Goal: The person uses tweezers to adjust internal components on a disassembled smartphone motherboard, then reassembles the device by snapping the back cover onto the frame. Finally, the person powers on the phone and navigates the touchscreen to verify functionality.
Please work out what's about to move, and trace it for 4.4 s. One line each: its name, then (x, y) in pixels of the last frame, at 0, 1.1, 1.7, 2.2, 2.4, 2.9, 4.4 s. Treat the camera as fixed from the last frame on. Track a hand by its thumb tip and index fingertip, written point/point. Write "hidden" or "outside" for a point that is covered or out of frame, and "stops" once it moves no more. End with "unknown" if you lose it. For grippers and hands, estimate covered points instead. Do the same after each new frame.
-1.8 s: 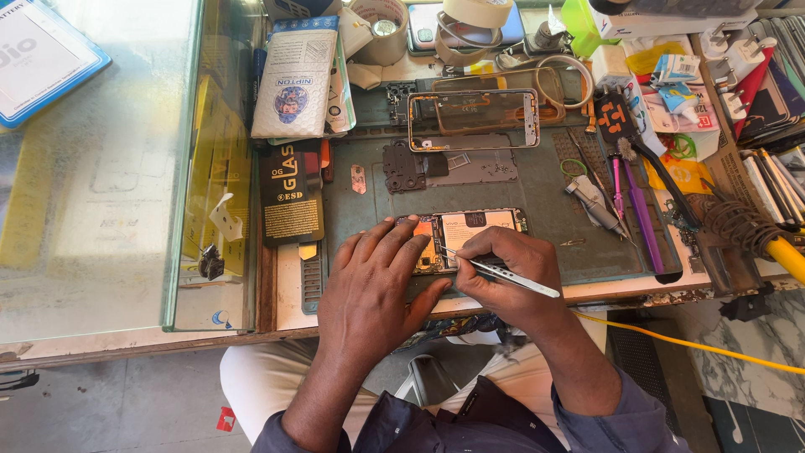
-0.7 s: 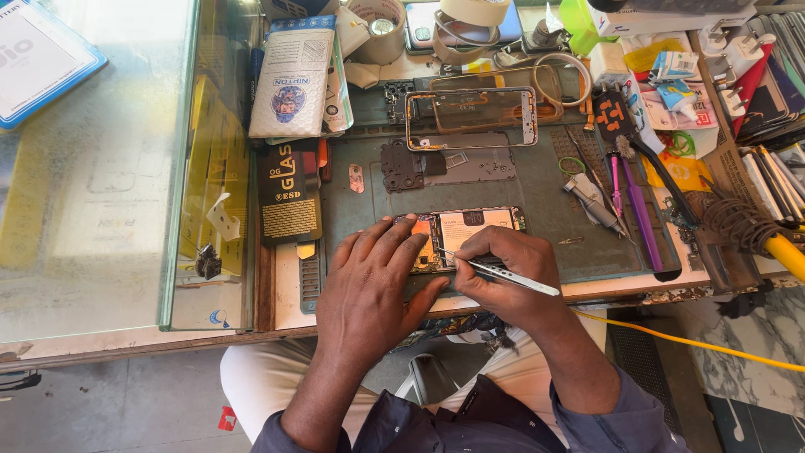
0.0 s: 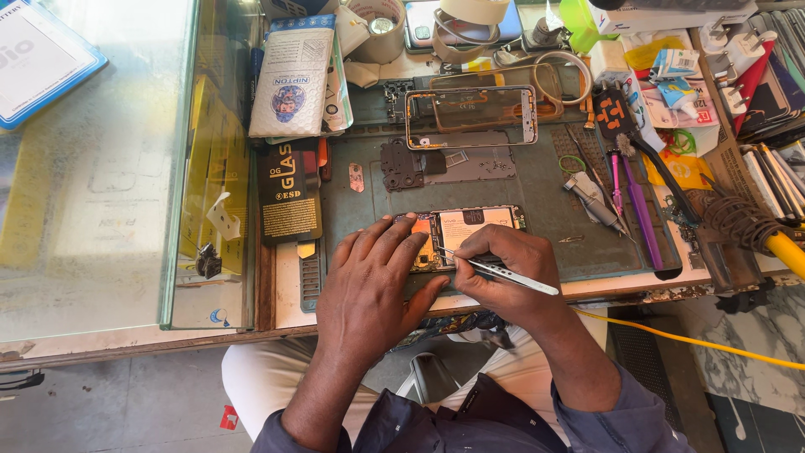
silver metal tweezers: (503, 272) (512, 268) (512, 269) (540, 253) (593, 236) (618, 233) (602, 228)
left hand: (441, 282)/(416, 234) (409, 281)/(414, 259) (411, 285)/(411, 258) (431, 277)/(419, 222) (440, 280)/(416, 224) (443, 279)/(417, 224) (439, 273)/(419, 226)
right hand: (455, 262)/(466, 254) (464, 256)/(472, 249) (464, 257)/(471, 251) (507, 234)/(514, 229) (600, 224)/(597, 215) (592, 210)/(598, 205) (567, 210)/(566, 197)

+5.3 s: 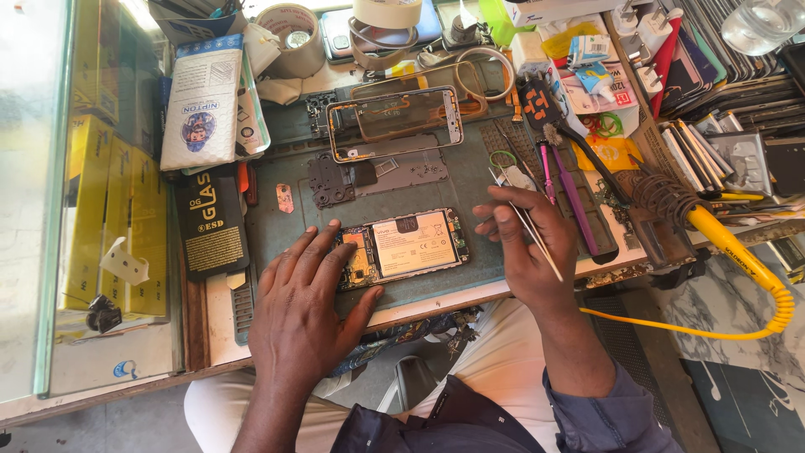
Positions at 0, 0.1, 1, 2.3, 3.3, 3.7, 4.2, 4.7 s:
silver metal tweezers: (527, 225) (526, 236) (499, 210) (478, 198) stops
right hand: (498, 211)/(495, 193) (498, 211)/(500, 188) (485, 222)/(498, 192) (393, 259)/(364, 244) (389, 275)/(362, 263) (389, 272)/(361, 262) (373, 238)/(364, 221) (383, 250)/(367, 234)

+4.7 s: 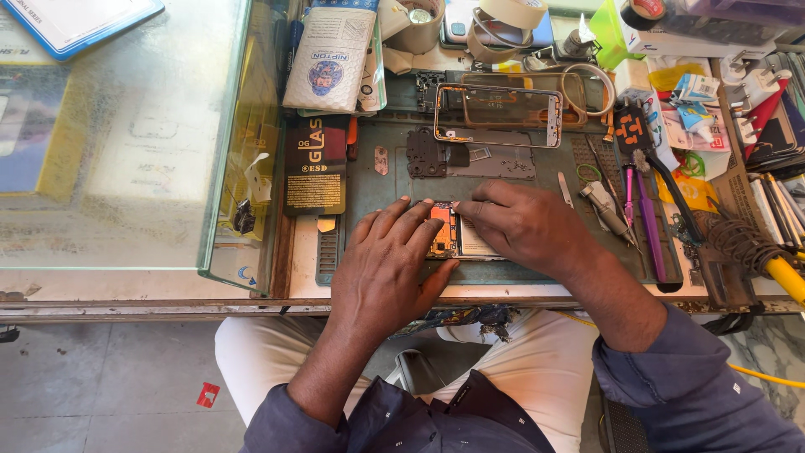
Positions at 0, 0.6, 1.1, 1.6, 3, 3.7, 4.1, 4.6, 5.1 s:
opened Vivo smartphone: (469, 232) (469, 232) (469, 232) (472, 231) (457, 221) (447, 220) (447, 228) (446, 224) (444, 213)
left hand: (450, 263)/(435, 214) (451, 263)/(436, 212) (452, 259)/(432, 217) (454, 257)/(435, 198) (460, 234)/(453, 145) (481, 209)/(437, 120) (460, 217)/(436, 143) (435, 200)/(415, 144) (414, 177)/(404, 147)
right hand: (473, 227)/(463, 209) (484, 236)/(467, 218) (479, 230)/(463, 206) (501, 269)/(482, 188) (493, 273)/(506, 205) (512, 255)/(483, 223) (505, 261)/(488, 233) (507, 241)/(495, 233) (497, 220)/(487, 210)

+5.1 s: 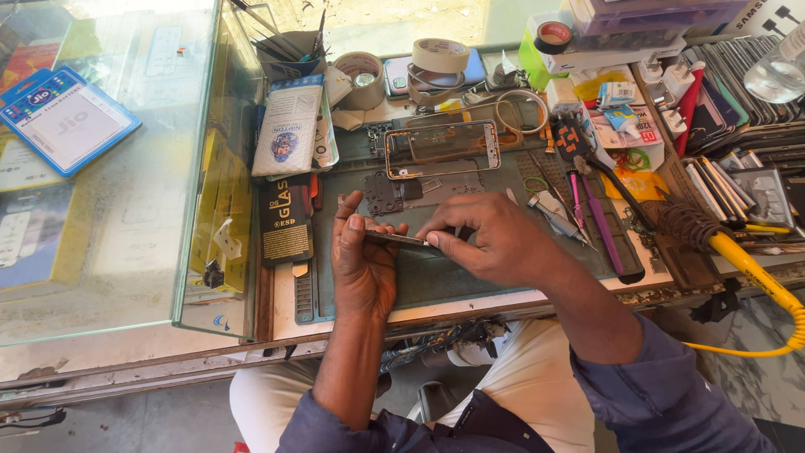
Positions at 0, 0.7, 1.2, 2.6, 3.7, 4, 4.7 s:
left hand: (358, 218)/(357, 193) (372, 230)/(361, 196) (374, 235)/(362, 196) (381, 239)/(365, 196) stops
right hand: (432, 242)/(423, 236) (429, 252)/(428, 243) (430, 257)/(429, 248) (432, 262)/(436, 250) (438, 262)/(436, 249) stops

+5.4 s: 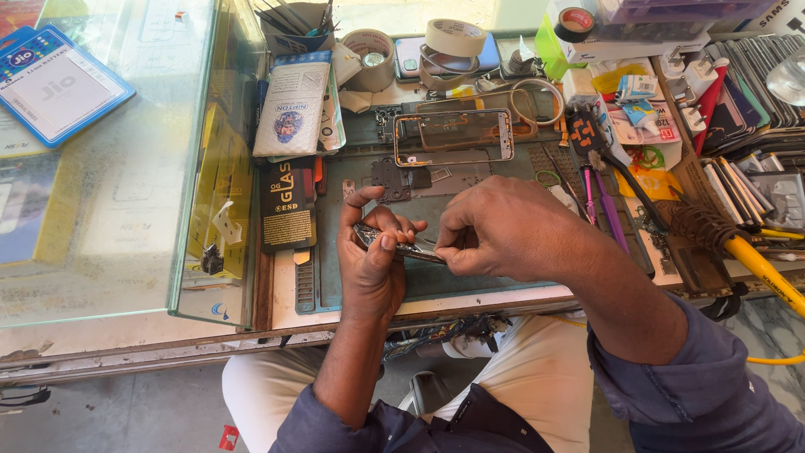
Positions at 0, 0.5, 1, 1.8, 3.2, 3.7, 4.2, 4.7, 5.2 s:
opened Vivo smartphone: (419, 250) (420, 251) (419, 251) (419, 250) (420, 235) (407, 227) (430, 241) (467, 248) (471, 240)
left hand: (394, 237)/(378, 188) (394, 235)/(378, 187) (393, 237)/(377, 187) (392, 236)/(376, 186) (351, 210)/(358, 193) (295, 221)/(359, 187) (370, 241)/(381, 220) (420, 272)/(411, 227) (442, 283)/(426, 228)
right hand: (452, 261)/(451, 248) (452, 260)/(451, 248) (450, 260)/(450, 247) (448, 261)/(449, 246) (437, 281)/(447, 207) (428, 276)/(447, 191) (454, 282)/(459, 207) (496, 292)/(492, 215) (482, 281)/(493, 166)

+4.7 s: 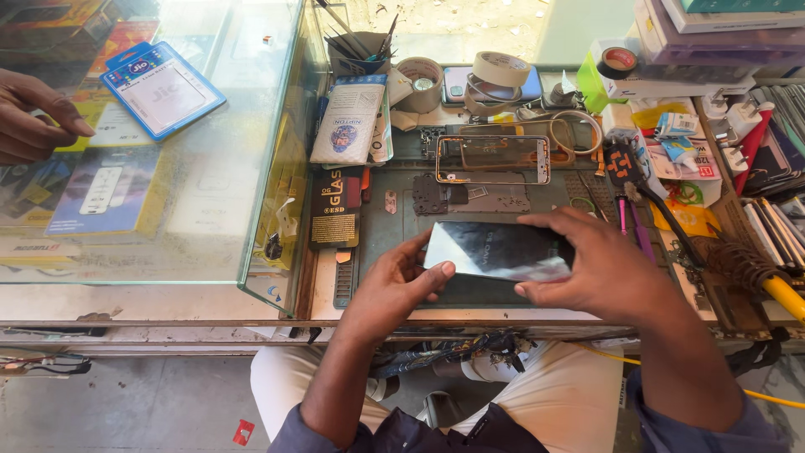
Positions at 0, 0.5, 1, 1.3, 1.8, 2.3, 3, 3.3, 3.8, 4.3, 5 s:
opened Vivo smartphone: (498, 250) (503, 242) (497, 240) (496, 240) (492, 240) (486, 238) (474, 251) (472, 255) (472, 254) (475, 249) (475, 249)
left hand: (452, 269)/(445, 230) (472, 281)/(458, 232) (472, 283)/(445, 230) (473, 285)/(441, 229) (470, 281)/(438, 227) (463, 273)/(423, 218) (444, 270)/(408, 227) (434, 270)/(406, 236) (434, 274)/(404, 233) (436, 263)/(427, 216) (439, 256)/(426, 207)
right hand: (523, 294)/(523, 222) (512, 280)/(528, 176) (506, 277)/(525, 169) (508, 278)/(520, 172) (502, 279)/(514, 177) (506, 278)/(509, 174) (499, 292)/(493, 223) (501, 295)/(488, 226) (500, 294)/(487, 223) (578, 252)/(601, 213) (620, 225)/(601, 202)

